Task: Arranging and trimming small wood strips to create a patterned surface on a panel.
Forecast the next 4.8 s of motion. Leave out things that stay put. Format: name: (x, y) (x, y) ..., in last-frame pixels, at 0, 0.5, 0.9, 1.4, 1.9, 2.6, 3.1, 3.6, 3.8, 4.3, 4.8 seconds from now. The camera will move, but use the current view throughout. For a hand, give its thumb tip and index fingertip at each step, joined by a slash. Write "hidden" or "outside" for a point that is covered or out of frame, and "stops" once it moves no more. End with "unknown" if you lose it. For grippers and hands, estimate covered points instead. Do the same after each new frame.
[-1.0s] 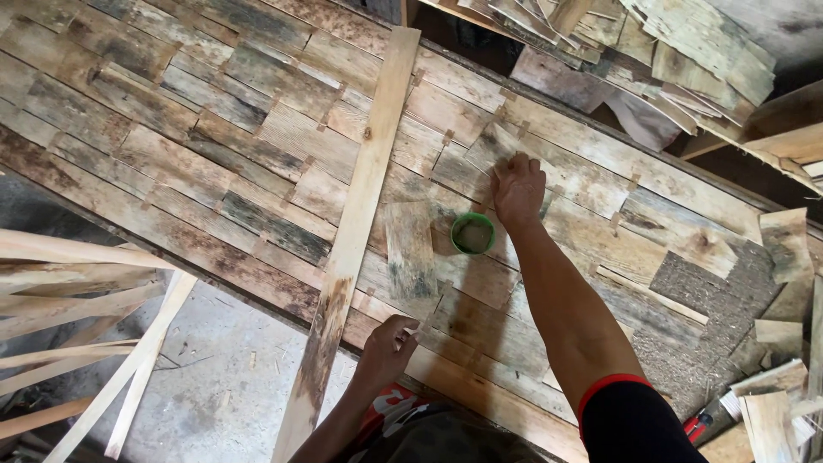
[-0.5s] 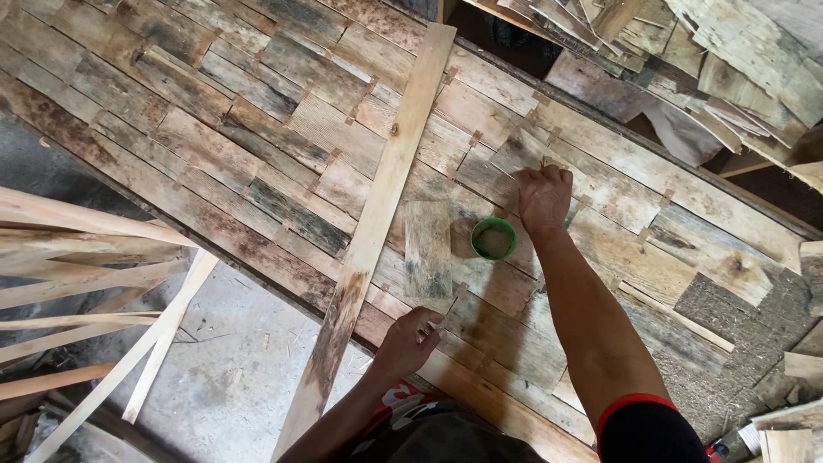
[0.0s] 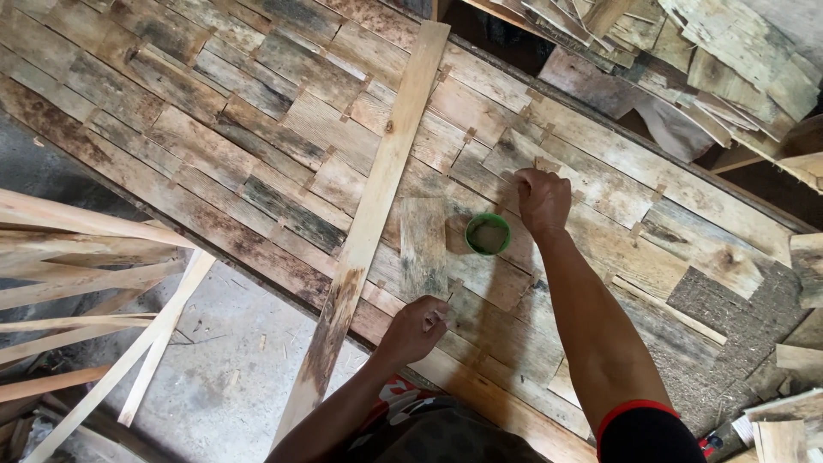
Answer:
small strip of brown paper tape: (446, 302) (477, 270) (512, 264) (502, 262) (503, 244) (507, 249) (501, 252) (497, 249) (499, 251) (510, 309) (581, 400)
left hand: (449, 323)/(447, 310) (482, 278)/(483, 268) (507, 254)/(511, 246) (491, 253)/(493, 246) (497, 240)/(460, 223) (485, 233)/(454, 222) (494, 249)/(478, 222) (489, 250)/(478, 222) (490, 253)/(478, 225) (504, 309)/(491, 280) (529, 410)/(528, 389)
right hand: (521, 182)/(516, 176) (560, 194)/(558, 184) (527, 248)/(528, 237) (511, 252)/(507, 254) (513, 245)/(524, 237) (521, 249)/(536, 244) (516, 249)/(527, 241) (508, 244)/(515, 247) (513, 244)/(515, 246) (520, 312)/(517, 313) (593, 406)/(594, 408)

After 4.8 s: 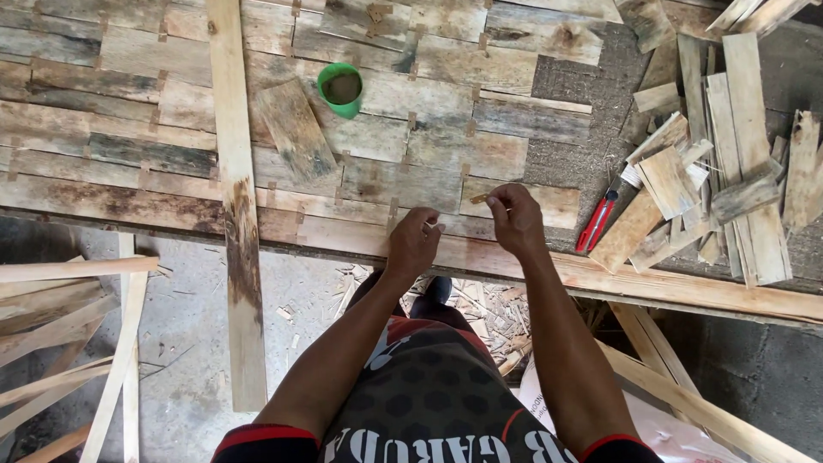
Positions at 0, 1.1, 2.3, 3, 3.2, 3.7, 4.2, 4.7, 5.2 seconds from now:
small strip of brown paper tape: (480, 198) (456, 215) (455, 214) (455, 212) (456, 212) (456, 218) (455, 213) (458, 221) (464, 215)
left hand: (442, 228)/(435, 213) (456, 260)/(449, 226) (456, 263)/(450, 219) (455, 264)/(451, 216) (455, 263)/(452, 216) (453, 261)/(449, 228) (455, 261)/(451, 222) (448, 262)/(448, 227) (462, 299)/(448, 289)
right hand: (490, 197)/(492, 199) (466, 208)/(464, 210) (464, 201)/(469, 200) (455, 202)/(470, 202) (454, 208)/(470, 204) (454, 222)/(466, 201) (456, 209)/(469, 200) (463, 222)/(466, 200) (469, 252)/(459, 241)

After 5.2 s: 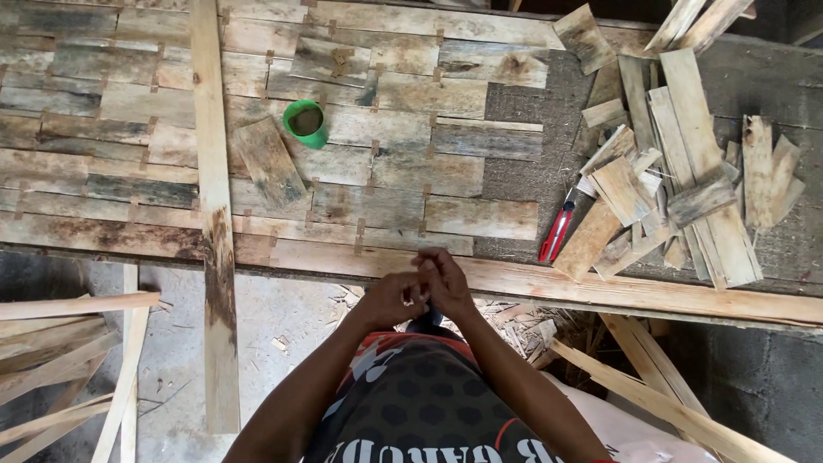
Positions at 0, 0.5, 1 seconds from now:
left hand: (424, 310)/(410, 301) (436, 336)/(436, 326) (429, 303)/(427, 319)
right hand: (426, 263)/(420, 254) (408, 301)/(405, 295) (416, 294)/(417, 294)

